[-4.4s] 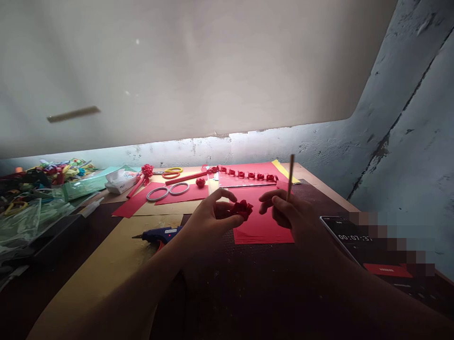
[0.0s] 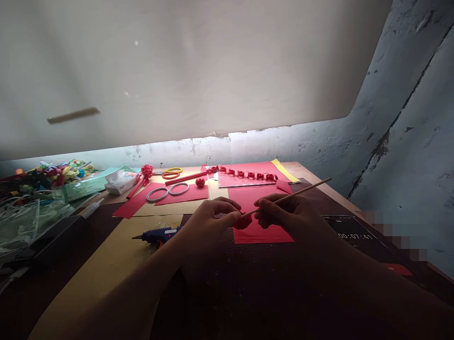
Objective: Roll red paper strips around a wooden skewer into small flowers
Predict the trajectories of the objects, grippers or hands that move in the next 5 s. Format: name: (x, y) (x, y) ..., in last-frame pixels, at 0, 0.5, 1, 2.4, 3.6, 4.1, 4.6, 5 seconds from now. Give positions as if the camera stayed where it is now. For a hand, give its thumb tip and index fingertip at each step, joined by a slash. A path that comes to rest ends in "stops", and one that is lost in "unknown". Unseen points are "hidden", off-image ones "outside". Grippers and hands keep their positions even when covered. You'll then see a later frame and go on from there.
curled red paper strip: (243, 221) (243, 219) (241, 215) (242, 219) (238, 210) stops
right hand: (258, 203)/(255, 208) (261, 198)/(258, 212) (261, 198)/(261, 215) (262, 197)/(263, 222) (262, 199)/(261, 219) (262, 196)/(262, 217) (262, 196)/(262, 217) (263, 195)/(265, 221)

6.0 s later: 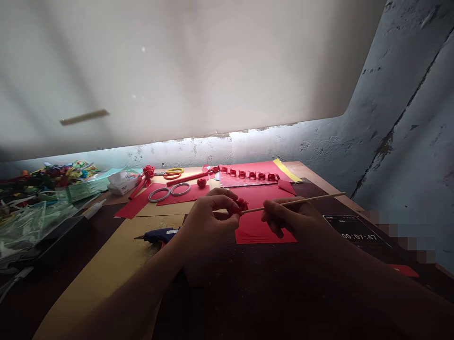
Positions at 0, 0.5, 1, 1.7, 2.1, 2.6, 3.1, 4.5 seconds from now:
wooden skewer: (292, 202) (290, 202) (288, 199) (288, 239) (290, 243) (290, 241) (287, 239) (283, 243)
curled red paper strip: (241, 206) (241, 207) (242, 209) (247, 216) (247, 222) (247, 220) (247, 216) (250, 214)
left hand: (241, 215)/(243, 216) (241, 218)/(242, 211) (247, 219)/(245, 213) (252, 228)/(247, 227) (251, 234)/(250, 232) (251, 222)/(253, 224) (250, 212)/(252, 222) (251, 214)/(253, 222)
right hand: (263, 202)/(264, 223) (264, 200)/(267, 220) (272, 198)/(260, 192) (257, 224)/(251, 220) (258, 229)/(252, 226) (260, 226)/(253, 223) (255, 224)/(252, 215) (256, 224)/(255, 219)

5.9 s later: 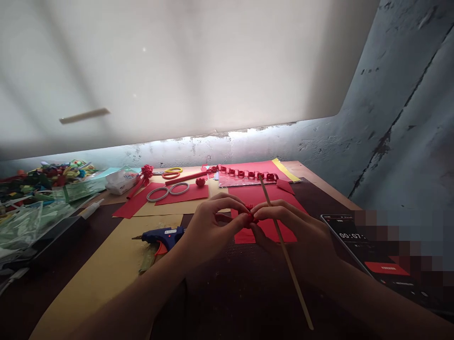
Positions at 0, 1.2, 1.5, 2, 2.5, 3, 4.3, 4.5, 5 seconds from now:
wooden skewer: (282, 244) (279, 246) (308, 214) (312, 202) (302, 204) (302, 204) (306, 209) (305, 209) (269, 180)
curled red paper strip: (249, 215) (249, 214) (251, 215) (257, 226) (255, 231) (253, 233) (253, 240) (252, 241) (242, 214)
left hand: (253, 215)/(254, 216) (247, 215)/(249, 216) (247, 216)/(250, 217) (250, 219)/(253, 223) (251, 217)/(252, 227) (251, 223)/(247, 229) (249, 228)/(248, 235) (250, 228)/(250, 235) (240, 205)/(243, 214)
right hand: (256, 225)/(255, 219) (258, 229)/(248, 223) (298, 189)/(275, 204) (294, 176)/(281, 210) (280, 181)/(275, 212) (279, 181)/(271, 210) (276, 191)/(268, 206) (276, 191)/(268, 206) (246, 221)/(259, 216)

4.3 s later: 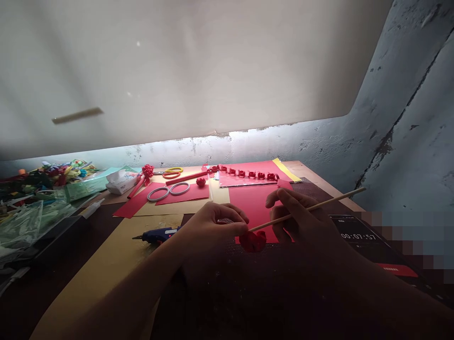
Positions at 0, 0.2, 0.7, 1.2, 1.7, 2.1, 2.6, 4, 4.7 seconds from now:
wooden skewer: (307, 210) (307, 209) (269, 180) (276, 176) (285, 179) (290, 189) (295, 188) (275, 194) (268, 189)
curled red paper strip: (253, 240) (253, 242) (243, 214) (252, 215) (247, 210) (246, 203) (246, 201) (243, 219) (245, 219)
left hand: (249, 228)/(249, 235) (251, 229)/(251, 235) (240, 205)/(243, 214) (247, 207)/(249, 215) (247, 209)/(249, 213) (244, 213)/(246, 213) (241, 215)/(250, 212) (243, 230)/(247, 232) (246, 225)/(250, 228)
right hand: (277, 191)/(269, 207) (277, 191)/(269, 206) (247, 221)/(260, 216) (250, 219)/(251, 219) (262, 202)/(262, 211) (264, 195)/(262, 211) (264, 198)/(265, 215) (259, 203)/(263, 220) (257, 206)/(264, 216)

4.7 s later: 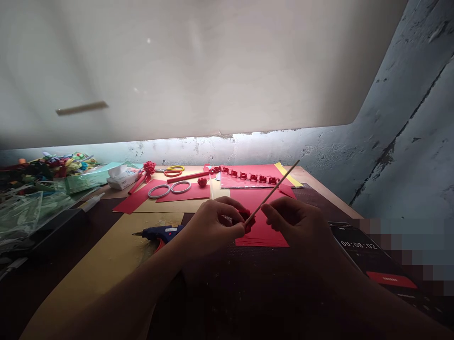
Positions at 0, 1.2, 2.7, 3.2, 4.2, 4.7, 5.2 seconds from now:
wooden skewer: (272, 193) (273, 183) (274, 182) (274, 184) (273, 182) (274, 185) (266, 182)
left hand: (248, 228)/(251, 230) (252, 224)/(250, 226) (253, 221)/(252, 228) (255, 222)/(252, 228) (255, 221)/(252, 228) (257, 224)/(250, 229) (254, 219)/(253, 228)
right hand: (260, 209)/(266, 220) (251, 227)/(251, 224) (252, 229)/(254, 226) (254, 229)/(254, 226) (255, 227)/(252, 226) (255, 229)/(252, 226) (253, 228)/(256, 226)

